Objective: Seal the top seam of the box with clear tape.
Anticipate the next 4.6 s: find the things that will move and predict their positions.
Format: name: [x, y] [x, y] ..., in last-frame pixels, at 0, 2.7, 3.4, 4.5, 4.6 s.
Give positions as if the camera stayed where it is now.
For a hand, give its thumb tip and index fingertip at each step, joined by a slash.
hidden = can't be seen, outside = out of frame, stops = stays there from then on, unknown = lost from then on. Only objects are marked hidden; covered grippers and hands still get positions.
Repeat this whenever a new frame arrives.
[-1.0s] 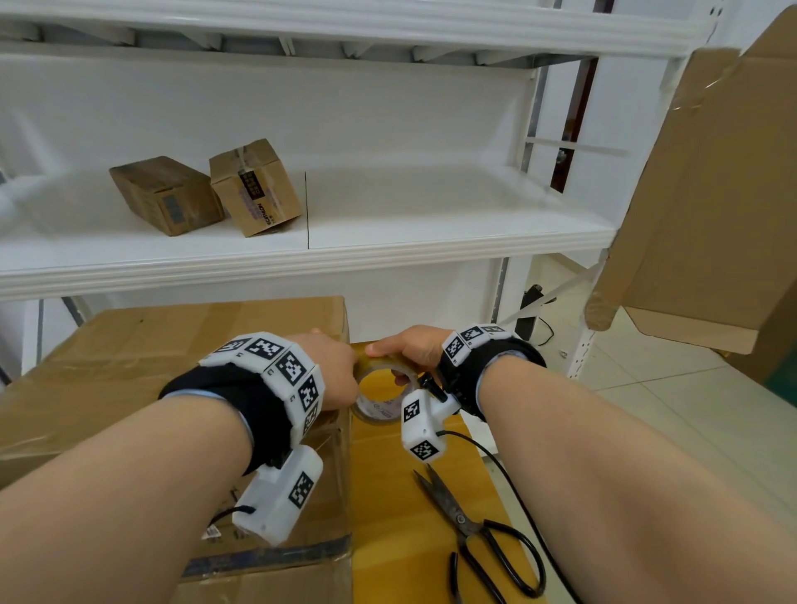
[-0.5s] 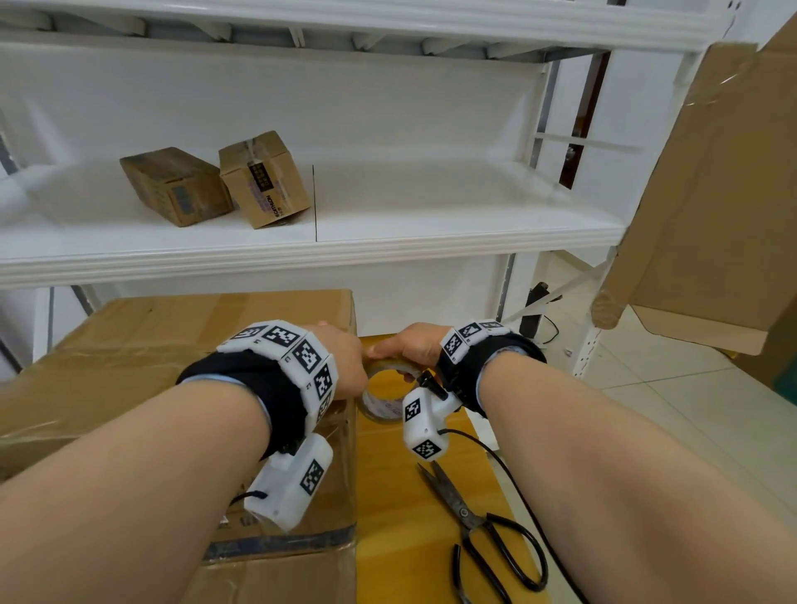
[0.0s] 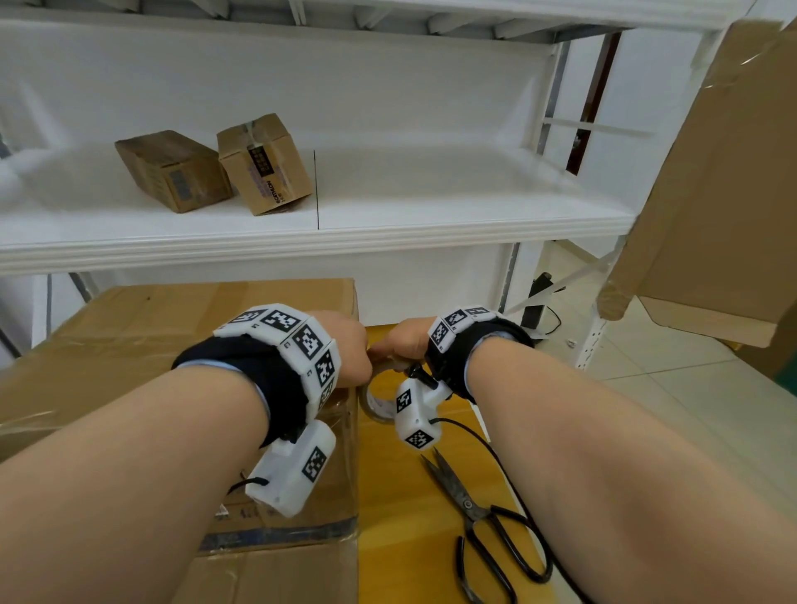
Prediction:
roll of clear tape: [387, 390] [377, 414] [390, 430] [410, 442] [409, 445]
black-handled scissors: [473, 513] [439, 371] [407, 382] [475, 399] [470, 395]
left hand: [351, 364]/[352, 366] [381, 438]/[383, 454] [366, 422]/[336, 401] [386, 407]/[399, 408] [387, 409]/[401, 412]
right hand: [366, 354]/[390, 364] [405, 392]/[441, 401] [393, 429]/[405, 401] [467, 429]/[482, 399] [472, 429]/[480, 389]

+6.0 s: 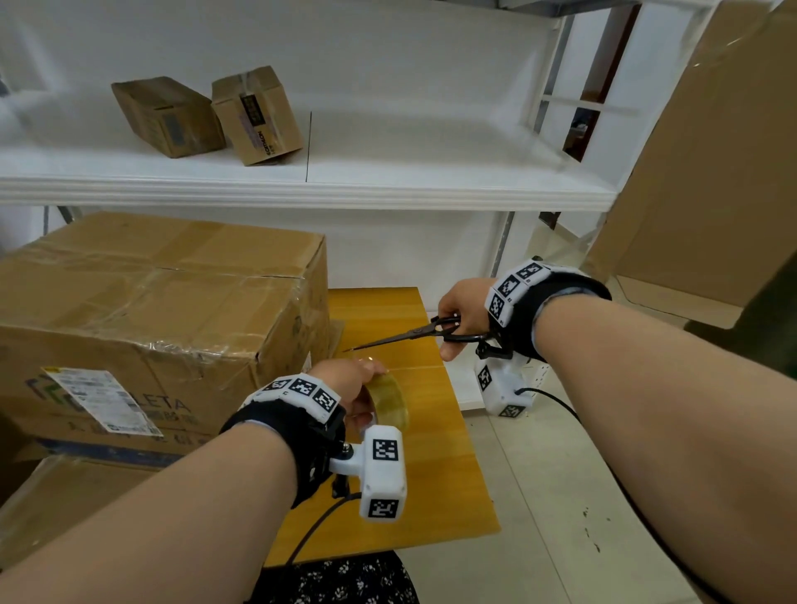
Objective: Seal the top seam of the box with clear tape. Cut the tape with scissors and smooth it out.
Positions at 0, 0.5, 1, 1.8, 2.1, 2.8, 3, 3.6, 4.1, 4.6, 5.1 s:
roll of clear tape: [386, 401] [389, 415] [402, 402] [236, 232] [225, 241] [227, 246] [227, 244] [175, 218] [163, 248] [84, 196] [10, 157]
black-handled scissors: [430, 330] [436, 401] [432, 422] [388, 442] stops
large cardboard box: [159, 326] [159, 326] [159, 326] [159, 326] [159, 326] [159, 326] [159, 326] [186, 347] [199, 351] [178, 345] [187, 327]
left hand: [377, 369]/[388, 379] [383, 393]/[393, 385] [399, 368]/[405, 364] [187, 213]/[202, 192] [180, 228]/[186, 206] [185, 236]/[188, 214] [186, 233]/[187, 210] [120, 194]/[126, 170] [109, 226]/[122, 205] [22, 172]/[28, 146] outside
right hand: [437, 357]/[452, 332] [446, 428]/[464, 423] [442, 421]/[445, 414] [318, 274]/[307, 271] [302, 332]/[294, 337] [311, 331]/[299, 342] [326, 290]/[303, 241] [293, 320]/[305, 278] [267, 339]/[246, 280] [171, 254]/[199, 234] [121, 241]/[127, 226]

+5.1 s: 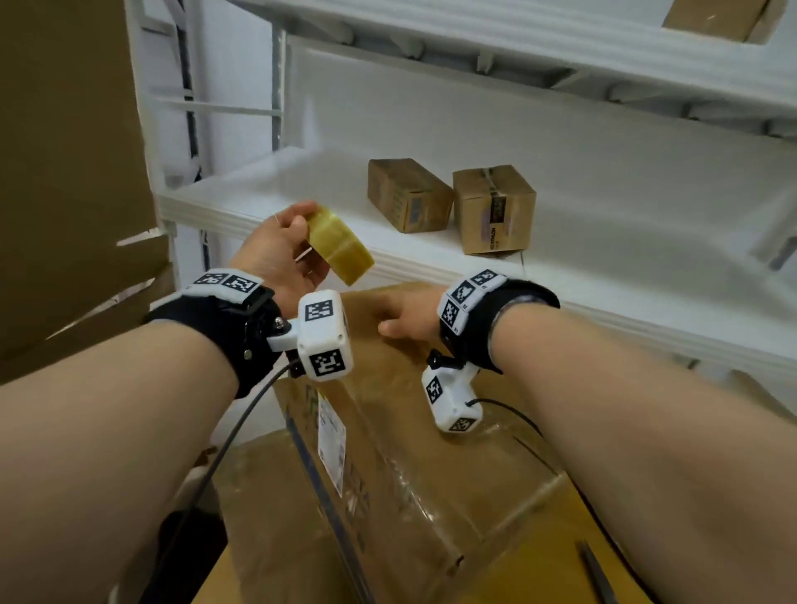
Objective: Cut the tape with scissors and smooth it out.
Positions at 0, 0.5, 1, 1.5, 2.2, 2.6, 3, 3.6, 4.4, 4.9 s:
roll of clear tape: [339, 245] [337, 268] [426, 319] [438, 328] [434, 330] [414, 371] [444, 366] [462, 394] [570, 476] [583, 473]
large cardboard box: [405, 430] [407, 447] [444, 479] [461, 480] [446, 486] [430, 478] [437, 477] [442, 458] stops
left hand: [305, 223]/[318, 206] [305, 247]/[319, 229] [387, 285]/[411, 271] [399, 288]/[426, 273] [394, 294]/[425, 275] [387, 333]/[418, 329] [410, 322]/[447, 306] [427, 349]/[454, 330] [506, 460]/[523, 420] [498, 483]/[497, 429]
right hand: [377, 326]/[375, 305] [392, 336]/[402, 324] [510, 504]/[486, 401] [503, 557]/[486, 417] [497, 563]/[467, 414] [477, 560]/[472, 431] [450, 546]/[476, 431] [551, 456]/[528, 424] [566, 513]/[599, 474] [603, 496]/[629, 438]

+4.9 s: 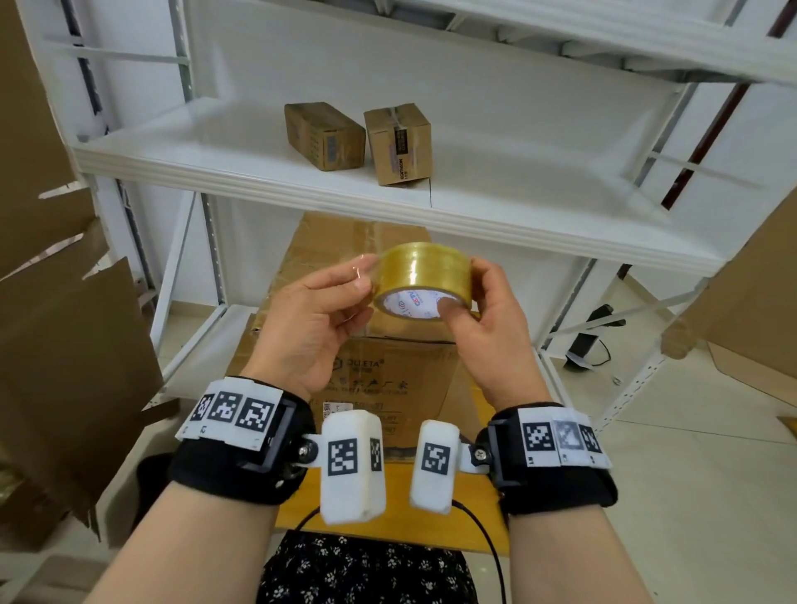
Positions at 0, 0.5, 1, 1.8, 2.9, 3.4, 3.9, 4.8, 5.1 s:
roll of clear tape: [423, 280] [408, 292] [553, 283] [467, 279] [423, 301] [402, 310] [402, 309] [413, 307] [413, 308]
left hand: [368, 287]/[372, 264] [316, 286]/[325, 289] [173, 286]/[192, 292] [386, 337]/[394, 333] [243, 294]/[245, 305] [234, 321]/[238, 326] [250, 333]/[250, 336] [251, 340]/[259, 338] [278, 303]/[275, 297]
right hand: [439, 295]/[451, 257] [417, 292]/[434, 263] [535, 271]/[569, 248] [468, 273]/[481, 241] [423, 278]/[429, 242] [418, 301]/[396, 262] [415, 300]/[393, 259] [419, 289]/[423, 304] [419, 291]/[424, 305]

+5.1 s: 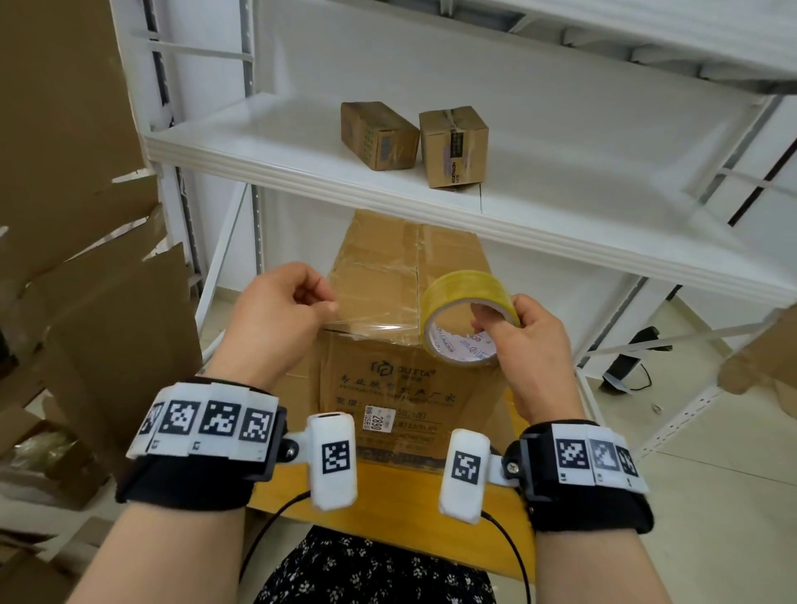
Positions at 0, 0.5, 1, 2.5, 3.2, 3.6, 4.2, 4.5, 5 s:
roll of clear tape: [468, 318] [467, 319] [464, 319] [488, 323] [478, 319] [475, 322] [506, 325] [504, 328] [520, 327]
left hand: [334, 302]/[333, 295] [333, 309]/[350, 313] [379, 318]/[380, 322] [398, 319]/[400, 322] [411, 331]/[422, 319] [410, 335]/[422, 321] [431, 339]/[442, 327] [434, 345]/[442, 326] [434, 339]/[443, 327]
right hand: [477, 301]/[480, 315] [467, 309]/[475, 310] [459, 317]/[476, 314] [503, 345]/[504, 324] [498, 315]/[493, 310] [482, 334]/[497, 329] [519, 323]/[520, 323] [513, 336]/[508, 332] [541, 323]/[521, 323]

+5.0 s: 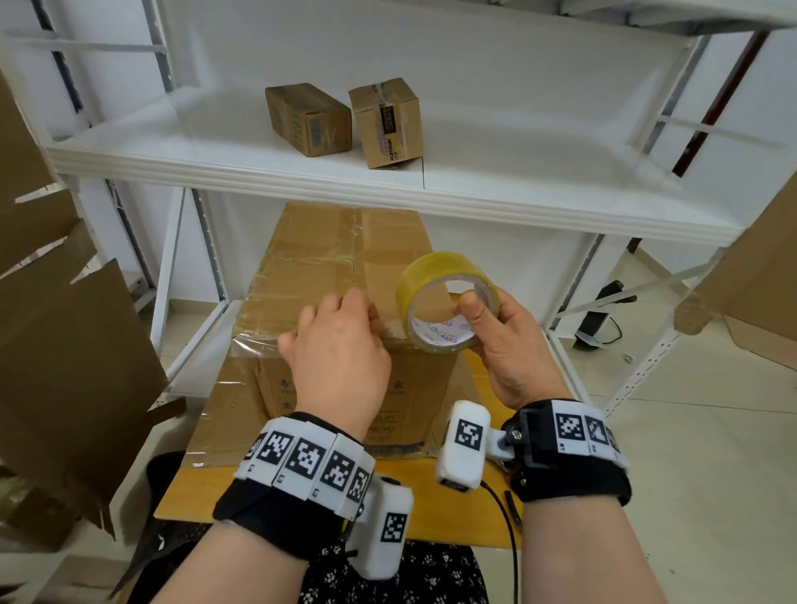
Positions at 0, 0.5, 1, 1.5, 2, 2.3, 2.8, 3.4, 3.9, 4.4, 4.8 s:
roll of clear tape: [447, 301] [439, 306] [429, 306] [450, 307] [455, 304] [458, 308] [470, 306] [493, 317] [493, 318] [514, 326] [510, 345]
left hand: [365, 326]/[375, 312] [376, 335]/[388, 315] [359, 332]/[377, 317] [373, 320]/[380, 315] [386, 331]/[399, 317] [390, 326]/[401, 315] [399, 327]/[412, 316] [409, 325]/[416, 324] [425, 329]/[437, 321] [440, 326]/[439, 331] [444, 335]/[458, 334]
right hand: [462, 295]/[451, 297] [442, 337]/[447, 312] [430, 352]/[435, 319] [456, 340]/[461, 321] [461, 319]/[451, 315] [466, 320]/[458, 309] [487, 322]/[464, 320] [519, 317]/[485, 321] [517, 316]/[480, 324] [541, 322]/[508, 334] [537, 336]/[499, 353]

